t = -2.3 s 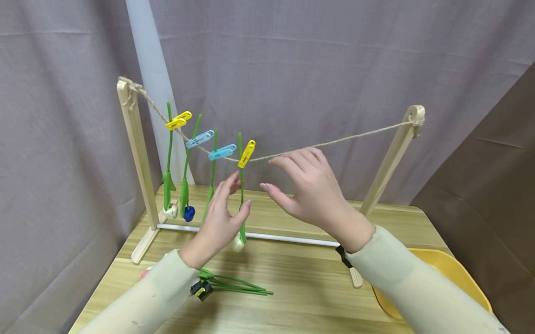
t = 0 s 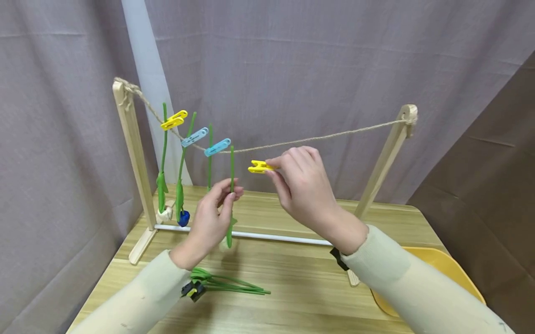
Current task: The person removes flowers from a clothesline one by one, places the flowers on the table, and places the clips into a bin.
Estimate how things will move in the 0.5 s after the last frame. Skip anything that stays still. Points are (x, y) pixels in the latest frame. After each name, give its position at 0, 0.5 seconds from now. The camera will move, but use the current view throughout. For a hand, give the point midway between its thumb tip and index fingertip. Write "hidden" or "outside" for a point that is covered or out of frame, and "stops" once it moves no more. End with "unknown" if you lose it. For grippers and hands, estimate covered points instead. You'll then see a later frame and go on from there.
yellow clothespin: (260, 167) (274, 180)
right hand: (277, 167) (288, 180)

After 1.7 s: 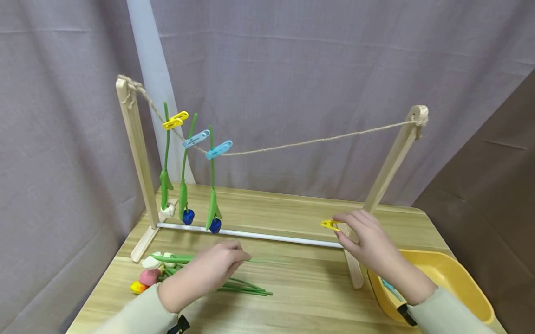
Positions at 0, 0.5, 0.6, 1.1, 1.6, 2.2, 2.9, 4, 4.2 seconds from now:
white tulip: (194, 259) (184, 284) (184, 286) (184, 291) (182, 294) (180, 294) (163, 297) hidden hidden
yellow clothespin: (330, 225) (358, 239) (364, 240) (394, 254) (398, 264) (393, 264) hidden hidden hidden
left hand: (257, 258) (242, 280) (242, 282) (244, 287) (242, 288) (242, 286) (252, 269) (230, 195) (229, 185)
right hand: (343, 225) (371, 240) (377, 243) (405, 255) (407, 263) (404, 261) (380, 250) (312, 182) (298, 174)

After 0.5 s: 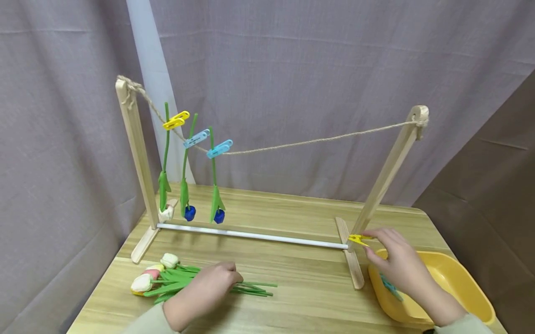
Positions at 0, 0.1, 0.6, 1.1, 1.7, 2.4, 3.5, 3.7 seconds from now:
white tulip: (184, 285) (184, 287) (184, 292) (182, 295) (180, 295) (163, 298) hidden hidden
yellow clothespin: (359, 239) (365, 241) (395, 254) (398, 265) (394, 264) hidden hidden hidden
left hand: (242, 280) (242, 283) (244, 288) (242, 289) (242, 287) (252, 270) (230, 196) (229, 185)
right hand: (371, 241) (377, 244) (406, 256) (408, 263) (405, 262) (381, 250) (312, 183) (298, 174)

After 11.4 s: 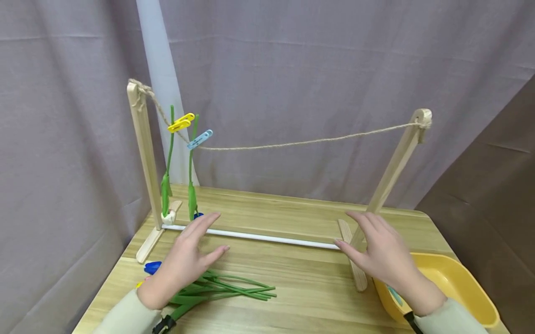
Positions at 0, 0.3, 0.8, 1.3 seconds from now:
left hand: (234, 230) (226, 214) (213, 178) (208, 165)
right hand: (349, 227) (335, 214) (298, 190) (264, 164)

